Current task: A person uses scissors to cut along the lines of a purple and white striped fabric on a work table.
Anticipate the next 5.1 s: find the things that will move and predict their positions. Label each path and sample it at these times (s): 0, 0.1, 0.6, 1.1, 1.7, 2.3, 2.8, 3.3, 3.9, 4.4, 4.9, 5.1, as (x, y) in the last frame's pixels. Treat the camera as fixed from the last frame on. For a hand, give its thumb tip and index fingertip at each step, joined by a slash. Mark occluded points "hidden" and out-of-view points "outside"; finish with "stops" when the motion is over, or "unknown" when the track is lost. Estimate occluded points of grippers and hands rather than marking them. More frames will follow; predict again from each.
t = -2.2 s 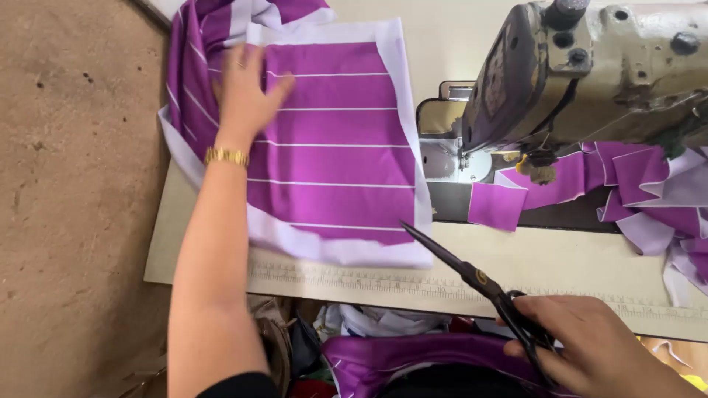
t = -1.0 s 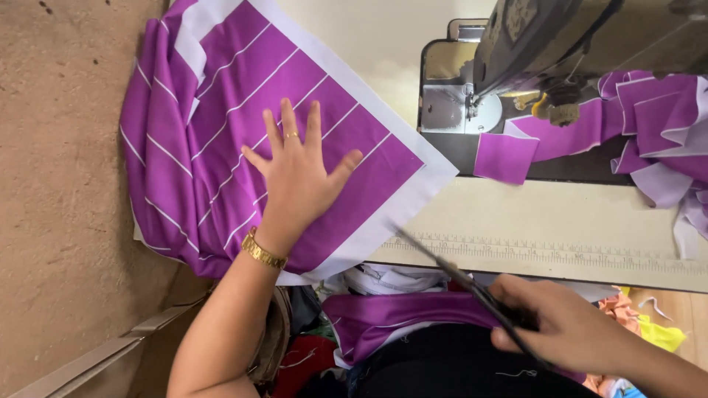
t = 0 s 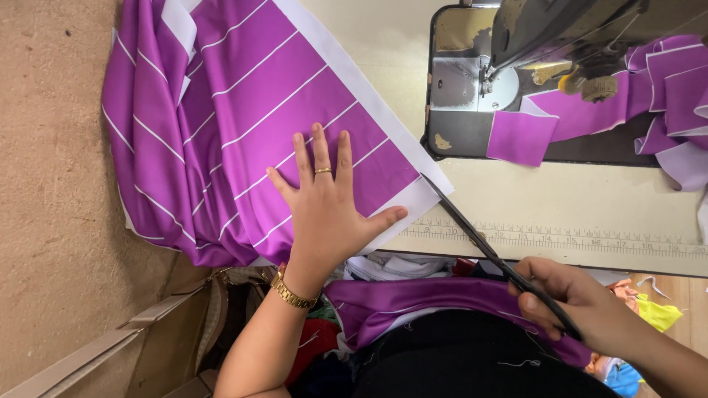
black tailor's scissors: (498, 261) (497, 263) (489, 250) (477, 236) (460, 215) (441, 188) (435, 186) (423, 169) (398, 137) (383, 118) (383, 115) (382, 123)
left hand: (406, 212)/(343, 130) (406, 212)/(343, 130) (415, 221)/(351, 138) (423, 233)/(360, 147) stops
right hand: (519, 297)/(514, 301) (515, 302)/(520, 308) (507, 285)/(508, 293) (494, 262)/(497, 278) (471, 239)/(482, 256) (451, 210)/(465, 228) (443, 212)/(462, 227) (426, 192)/(446, 208) (400, 156)/(426, 178) (378, 133)/(413, 151) (379, 132)/(411, 150) (378, 144)/(409, 163)

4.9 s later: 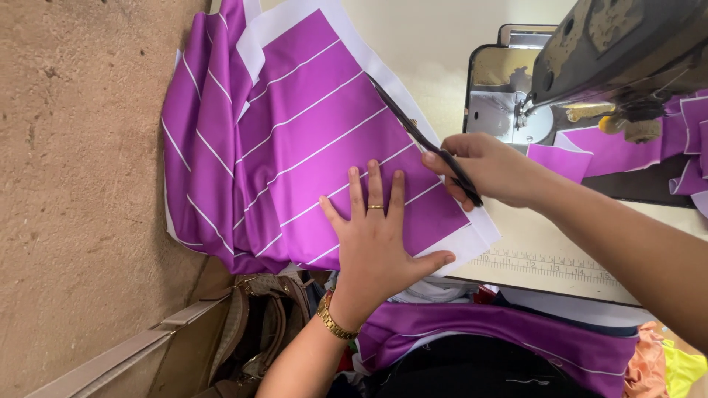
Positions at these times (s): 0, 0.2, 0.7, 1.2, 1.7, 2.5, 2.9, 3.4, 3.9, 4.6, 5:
black tailor's scissors: (425, 142) (424, 149) (415, 135) (400, 117) (383, 97) (363, 72) (357, 60) (345, 36) (339, 6) (479, 194) (474, 169)
purple fabric with white stripes: (308, 155) (308, 155) (307, 157) (307, 152) (309, 151) (307, 153) (307, 154) (307, 153) (304, 151) (278, 181) (262, 176)
white fabric offcut strip: hidden hidden hidden hidden hidden hidden hidden (397, 107) (397, 107) (397, 107) (446, 40)
left hand: (454, 256)/(399, 170) (455, 255)/(399, 173) (387, 118)/(336, 44) (383, 104)/(325, 25) (380, 104)/(323, 26) (382, 105)/(317, 25) (382, 105)/(316, 25) (383, 110)/(318, 25) (383, 110)/(324, 23) (356, 136)/(338, 110) (359, 185)/(336, 115)
right hand: (420, 157)/(449, 176) (418, 167)/(447, 188) (407, 146)/(437, 166) (387, 126)/(420, 148) (370, 105)/(402, 127) (349, 78)/(381, 103) (344, 62)/(370, 88) (331, 35)/(360, 64) (328, 32)/(358, 40) (480, 217)/(501, 234) (479, 206)/(497, 214)

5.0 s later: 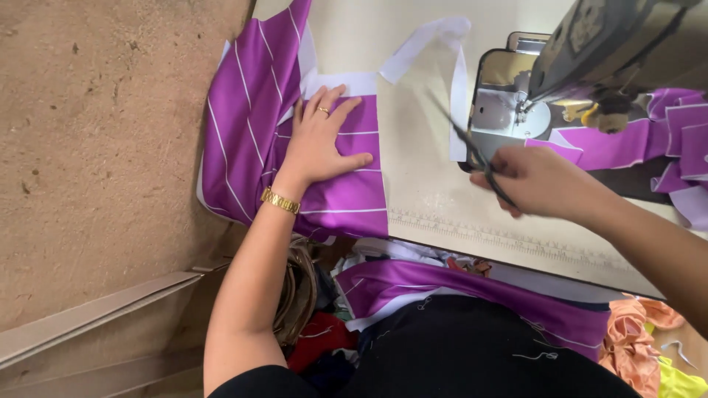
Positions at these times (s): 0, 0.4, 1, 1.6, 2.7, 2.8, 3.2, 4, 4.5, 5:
black tailor's scissors: (473, 153) (413, 134) (432, 86) (556, 261) (474, 211) (468, 223) (519, 230) (554, 304) (544, 312) (542, 321)
purple fabric with white stripes: (290, 149) (291, 138) (296, 135) (350, 101) (364, 120) (381, 109) (393, 96) (386, 133) stops
white fabric offcut strip: (456, 39) (447, 24) (447, 24) hidden hidden hidden hidden hidden hidden hidden
left hand: (372, 164)/(358, 102) (371, 166)/(356, 108) (380, 132)/(362, 79) (449, 2)/outside (390, 61)/(354, 16) (423, 27)/outside (477, 53)/outside (474, 201)/(454, 127) (475, 206)/(454, 131) (476, 207)/(455, 131)
right hand: (475, 184)/(490, 194) (417, 140)/(420, 166) (442, 136)/(465, 126) (567, 317)/(571, 294) (481, 262)/(495, 227) (474, 272)/(491, 253) (526, 284)/(531, 266) (584, 338)/(555, 341) (556, 347)/(544, 348) (544, 357)/(549, 367)

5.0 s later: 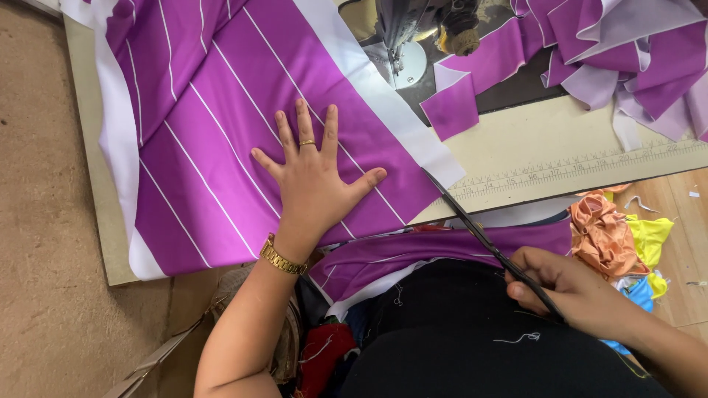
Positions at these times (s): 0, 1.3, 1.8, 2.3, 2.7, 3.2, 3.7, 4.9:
black tailor's scissors: (496, 252) (477, 231) (467, 218) (459, 205) (456, 200) (452, 193) (447, 184) (445, 165)
purple fabric with white stripes: (261, 138) (264, 129) (259, 128) (260, 126) (260, 124) (257, 124) (254, 122) (260, 115)
left hand: (386, 172)/(332, 104) (417, 195)/(363, 116) (424, 206)/(365, 123) (432, 218)/(372, 131) (438, 225)/(378, 138) (444, 231)/(385, 147) (448, 239)/(390, 151) (407, 172)/(367, 99)
right hand: (508, 286)/(518, 293) (492, 267)/(501, 273) (481, 246)/(485, 254) (470, 234)/(480, 242) (463, 227)/(477, 239) (460, 217)/(476, 232) (455, 209)/(467, 223) (457, 187)/(468, 203)

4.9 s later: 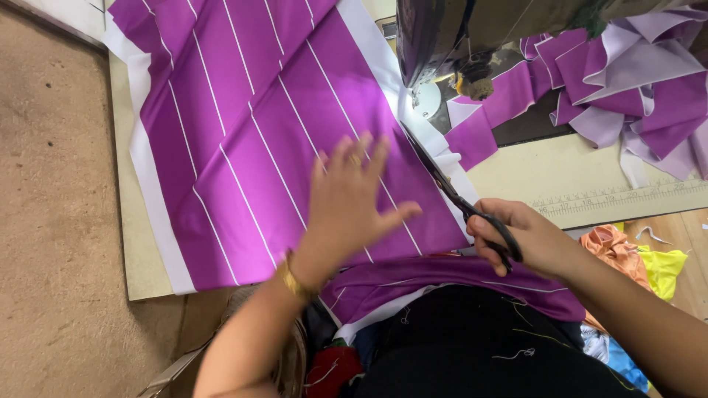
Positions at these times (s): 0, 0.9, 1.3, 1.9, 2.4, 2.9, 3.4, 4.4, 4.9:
black tailor's scissors: (458, 201) (477, 240) (475, 235) (471, 234) (470, 231) (465, 223) (467, 231) (461, 225) (460, 221)
purple fabric with white stripes: (285, 149) (275, 155) (275, 153) (275, 154) (280, 157) (280, 158) (274, 162) (275, 170) (277, 170)
left hand: (421, 206)/(385, 137) (430, 247)/(382, 160) (441, 258)/(389, 171) (451, 273)/(400, 184) (457, 281)/(408, 192) (430, 210)/(388, 142) (424, 218)/(368, 135) (435, 234)/(377, 150) (440, 235)/(381, 150)
right hand: (470, 223)/(480, 238) (489, 271)/(492, 280) (489, 266)/(497, 277) (482, 264)/(491, 275) (478, 258)/(488, 270) (473, 247)/(484, 261) (481, 260)/(488, 271) (469, 252)/(490, 265) (466, 248)/(483, 261)

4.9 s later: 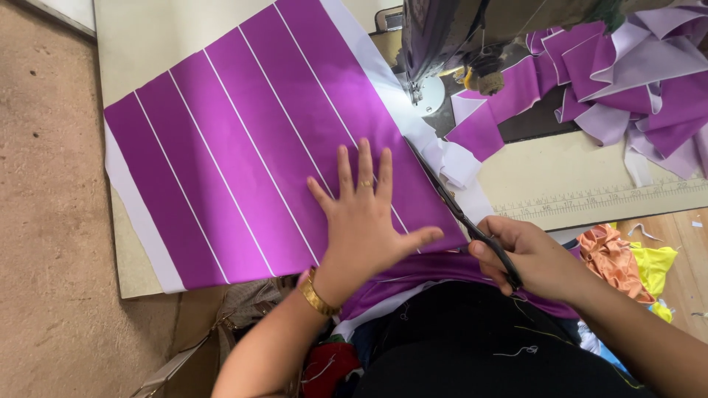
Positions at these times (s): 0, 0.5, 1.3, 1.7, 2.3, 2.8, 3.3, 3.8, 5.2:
purple fabric with white stripes: (277, 166) (285, 176) (293, 187) (293, 187) (307, 195) (313, 199) (317, 200) (319, 202) (336, 216)
left hand: (444, 233)/(384, 145) (424, 207)/(371, 118) (438, 234)/(384, 145) (430, 220)/(373, 127) (423, 210)/(368, 122) (431, 223)/(379, 133) (441, 236)/(390, 145) (444, 240)/(392, 149) (439, 227)/(384, 145)
right hand: (470, 246)/(487, 259) (482, 259)/(496, 273) (476, 254)/(489, 266) (475, 258)/(490, 271) (480, 257)/(497, 268) (477, 255)/(489, 267) (473, 251)/(489, 266) (468, 251)/(486, 262) (467, 250)/(492, 263)

